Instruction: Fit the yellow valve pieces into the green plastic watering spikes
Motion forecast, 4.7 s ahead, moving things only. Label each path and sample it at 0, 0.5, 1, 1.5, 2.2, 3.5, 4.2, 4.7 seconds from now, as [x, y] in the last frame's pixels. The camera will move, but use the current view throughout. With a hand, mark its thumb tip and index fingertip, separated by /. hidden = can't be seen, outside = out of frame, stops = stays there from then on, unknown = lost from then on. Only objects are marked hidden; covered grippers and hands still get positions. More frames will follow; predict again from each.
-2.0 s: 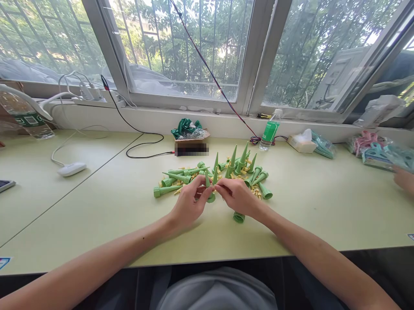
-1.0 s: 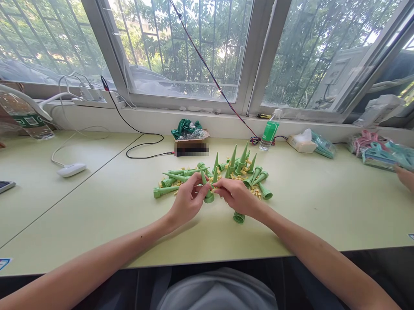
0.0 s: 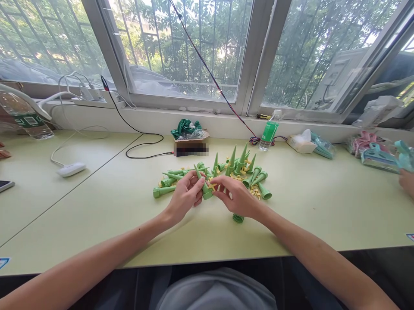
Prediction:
left hand: [208, 178]/[205, 181] [209, 178]/[205, 181] [210, 186]/[210, 189] [207, 178]/[202, 187] [208, 181]/[205, 187] [208, 177]/[204, 183] [210, 178]/[206, 186] [209, 179]/[204, 187]
right hand: [215, 192]/[210, 187] [212, 192]/[212, 188] [214, 189]/[222, 198] [214, 190]/[209, 189] [214, 190]/[214, 197] [214, 191]/[213, 192] [214, 189]/[212, 187] [213, 191]/[211, 194]

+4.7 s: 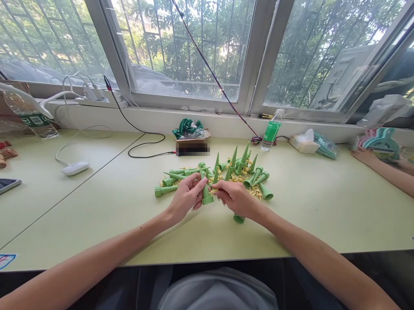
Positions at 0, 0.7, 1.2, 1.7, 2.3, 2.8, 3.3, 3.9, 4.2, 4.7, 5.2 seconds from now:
left hand: [210, 179]/[206, 186] [210, 182]/[209, 183] [209, 177]/[205, 182] [210, 181]/[208, 186] [211, 180]/[207, 187] [210, 178]/[205, 186] [209, 181]/[208, 185] [213, 186]/[211, 180] [216, 188]/[214, 183] [212, 191]/[214, 187] [215, 185]/[210, 182]
right hand: [214, 191]/[212, 194] [215, 190]/[220, 199] [214, 192]/[211, 189] [214, 192]/[218, 198] [214, 190]/[212, 189] [215, 190]/[210, 190] [214, 191]/[215, 197] [218, 185]/[222, 194] [218, 184]/[222, 192] [218, 184]/[224, 195] [215, 186]/[216, 190]

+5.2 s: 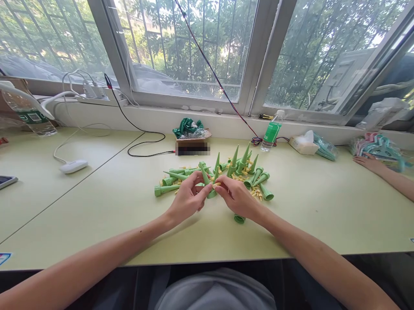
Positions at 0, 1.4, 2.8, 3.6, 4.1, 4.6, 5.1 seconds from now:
left hand: [215, 185]/[210, 182] [214, 196]/[215, 193] [215, 185]/[211, 185] [214, 190]/[212, 186] [215, 191]/[213, 189] [215, 183]/[212, 184] [216, 190]/[213, 188]
right hand: [215, 186]/[217, 190] [218, 183]/[227, 196] [216, 188]/[212, 186] [218, 188]/[223, 197] [218, 182]/[225, 197] [216, 186]/[224, 194] [218, 183]/[228, 195]

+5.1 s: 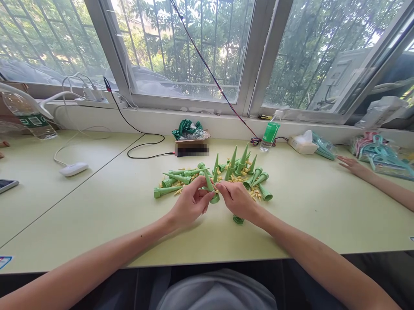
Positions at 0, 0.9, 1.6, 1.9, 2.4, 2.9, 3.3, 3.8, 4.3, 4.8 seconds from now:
small yellow valve piece: [217, 189] [218, 192] [216, 191] [216, 192] [216, 198] [215, 200] [215, 201] hidden hidden hidden
right hand: [217, 184]/[227, 196] [216, 183]/[226, 200] [216, 187]/[227, 197] [216, 191]/[227, 199] [211, 201]/[226, 204] [210, 203]/[222, 208] [209, 204]/[222, 208] [230, 173]/[240, 186] [236, 168]/[247, 178] [242, 176]/[247, 180]

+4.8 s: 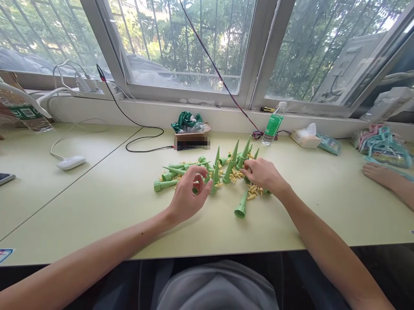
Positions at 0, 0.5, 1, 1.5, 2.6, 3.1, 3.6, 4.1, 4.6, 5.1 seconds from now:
green plastic watering spike: [212, 185] [212, 185] [212, 185] [212, 183] [213, 183] [209, 181] [205, 177] stops
small yellow valve piece: hidden hidden hidden hidden [225, 170] [222, 172] [222, 173] [219, 176] [216, 179] [217, 180]
left hand: [210, 182]/[208, 178] [223, 209]/[219, 217] [222, 208]/[218, 218] [213, 188]/[209, 194] [213, 189]/[211, 190] [214, 181]/[210, 183] [210, 176]/[209, 175] stops
right hand: [243, 170]/[248, 174] [242, 174]/[244, 175] [244, 175]/[243, 178] [240, 171]/[241, 174] [228, 173]/[224, 174] [225, 173]/[224, 177] [225, 176]/[223, 178] [223, 179]/[220, 180] [220, 180]/[218, 181] [218, 182]/[217, 182]

